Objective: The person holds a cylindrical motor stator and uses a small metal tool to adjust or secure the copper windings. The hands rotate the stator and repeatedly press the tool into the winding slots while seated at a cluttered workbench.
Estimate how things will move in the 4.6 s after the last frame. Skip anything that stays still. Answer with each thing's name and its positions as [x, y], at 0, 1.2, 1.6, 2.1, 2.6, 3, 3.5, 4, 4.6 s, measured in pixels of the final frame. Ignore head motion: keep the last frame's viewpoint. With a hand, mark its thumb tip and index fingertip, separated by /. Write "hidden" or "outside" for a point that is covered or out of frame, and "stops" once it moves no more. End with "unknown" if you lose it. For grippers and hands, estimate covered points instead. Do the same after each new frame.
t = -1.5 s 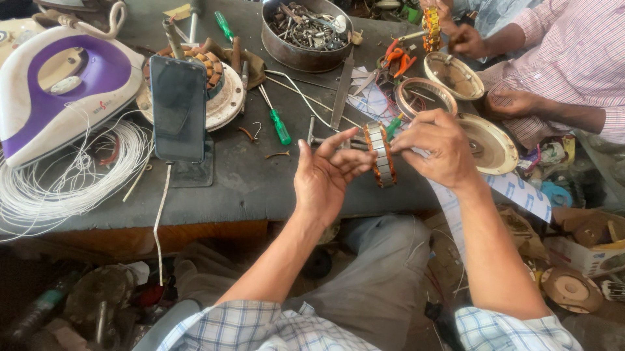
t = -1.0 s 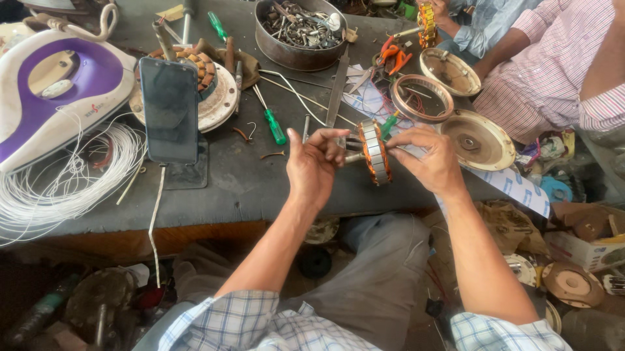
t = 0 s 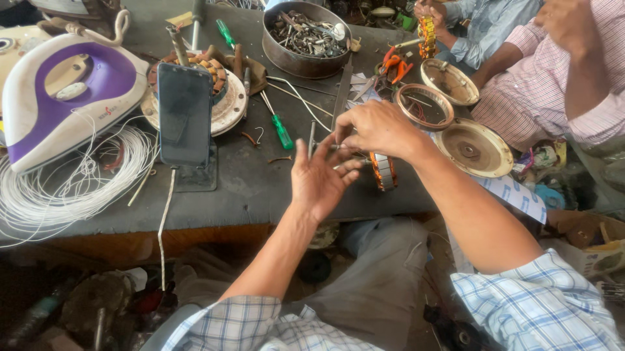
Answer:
long white insulation paper strip: [457, 249] [448, 199] [449, 201] [450, 210] [452, 211] [450, 209] [454, 230] [457, 249] [442, 201]
left hand: [297, 140]/[339, 135] [371, 153]/[350, 123] [372, 153]/[354, 121] [370, 148]/[360, 119] [359, 161]/[363, 143] [339, 157]/[345, 143] [329, 154]/[334, 145] [328, 153]/[349, 150] [352, 159]/[346, 138]
right hand: [348, 146]/[344, 139] [385, 145]/[384, 136] [391, 145]/[390, 136] [396, 158]/[398, 148] [396, 164]/[396, 153] [390, 149]/[390, 140] [352, 161]/[344, 155] [342, 153]/[335, 151] [353, 143]/[348, 138]

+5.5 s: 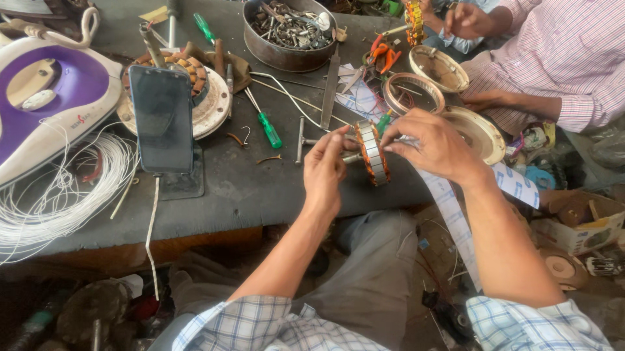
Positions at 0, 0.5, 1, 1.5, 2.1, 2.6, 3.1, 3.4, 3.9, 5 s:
long white insulation paper strip: [447, 203] [448, 205] [449, 224] [451, 243] [410, 163] [439, 193] [438, 194] [433, 196] [414, 152] hidden
left hand: [337, 135]/[348, 126] [308, 132]/[349, 137] [289, 128]/[325, 128] [281, 144]/[316, 132] [304, 138]/[339, 136] [310, 131]/[344, 131] [306, 129]/[343, 134] [307, 127]/[342, 132] [310, 129]/[344, 134] [279, 125]/[322, 137]
right hand: [387, 152]/[386, 139] [392, 155]/[388, 144] [347, 153]/[341, 141] [339, 158]/[334, 152] [336, 133]/[335, 126] [374, 136]/[376, 126] [371, 135]/[374, 126] [377, 136]/[379, 129] [389, 146]/[391, 140] [352, 155]/[348, 147]

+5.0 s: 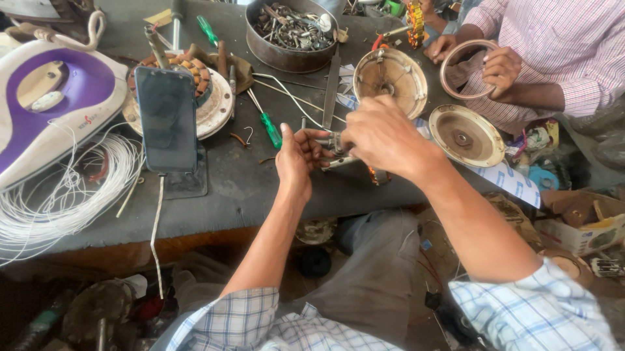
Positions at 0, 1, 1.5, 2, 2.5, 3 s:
long white insulation paper strip: hidden [428, 179] [443, 190] [444, 200] [444, 200] [431, 171]
left hand: [282, 125]/[324, 137] [352, 150]/[341, 129] [356, 147]/[348, 124] [357, 144]/[347, 121] [345, 152]/[347, 135] [328, 149]/[339, 138]
right hand: [354, 154]/[350, 146] [347, 135]/[346, 129] [380, 136]/[381, 125] [388, 153]/[387, 142] [388, 154]/[387, 144] [413, 173]/[414, 164]

